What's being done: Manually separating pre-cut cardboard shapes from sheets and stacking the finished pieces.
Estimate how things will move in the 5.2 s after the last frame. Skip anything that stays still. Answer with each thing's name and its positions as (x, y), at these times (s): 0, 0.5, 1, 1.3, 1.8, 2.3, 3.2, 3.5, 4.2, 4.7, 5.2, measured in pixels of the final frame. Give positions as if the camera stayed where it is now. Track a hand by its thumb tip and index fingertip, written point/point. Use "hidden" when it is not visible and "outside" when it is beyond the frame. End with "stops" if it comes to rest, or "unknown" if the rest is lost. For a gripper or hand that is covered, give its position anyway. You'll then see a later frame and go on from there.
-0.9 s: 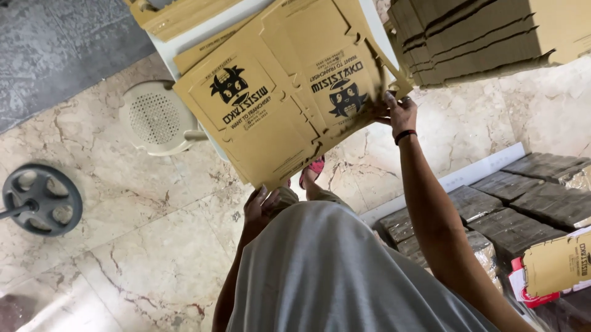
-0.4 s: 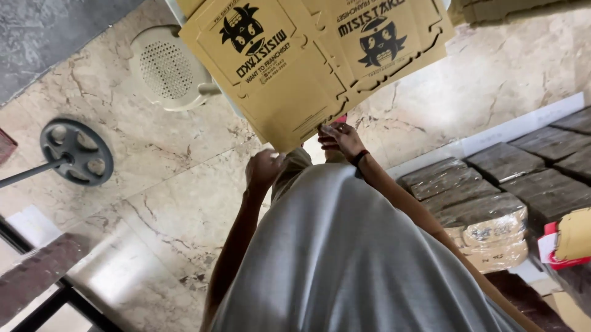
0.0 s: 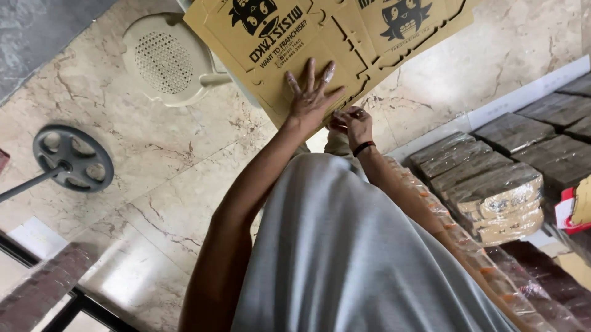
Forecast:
printed die-cut cardboard sheets: (323, 32) (316, 33) (313, 37) (315, 43) (318, 36) (317, 47) (305, 38) (296, 31) (294, 27) (295, 22) (300, 20)
left hand: (318, 114)/(343, 84) (317, 117)/(344, 85) (309, 108)/(343, 86) (318, 106)/(329, 76) (300, 97)/(330, 88) (301, 132)/(290, 137) (307, 104)/(333, 81) (295, 102)/(331, 82) (292, 104)/(329, 87) (285, 100)/(328, 89) (292, 103)/(324, 89)
right hand: (333, 113)/(345, 112) (320, 119)/(326, 121) (313, 123)/(312, 134) (294, 133)/(295, 135) (299, 126)/(296, 132) (302, 136)/(305, 134) (299, 133)/(302, 124) (295, 130)/(292, 133) (296, 121)/(297, 140) (299, 125)/(297, 130) (297, 123)/(284, 137)

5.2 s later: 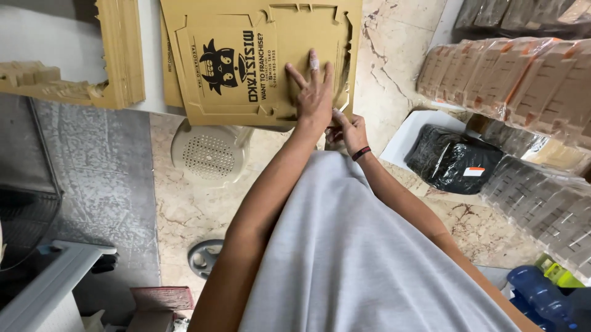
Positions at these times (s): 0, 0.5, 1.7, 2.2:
printed die-cut cardboard sheets: (262, 35) outside (259, 0) outside
left hand: (315, 98)/(328, 62) (359, 98)/(340, 101) (324, 108)/(284, 126) (351, 73)/(312, 73)
right hand: (333, 109)/(333, 129) (341, 127)/(339, 121) outside outside

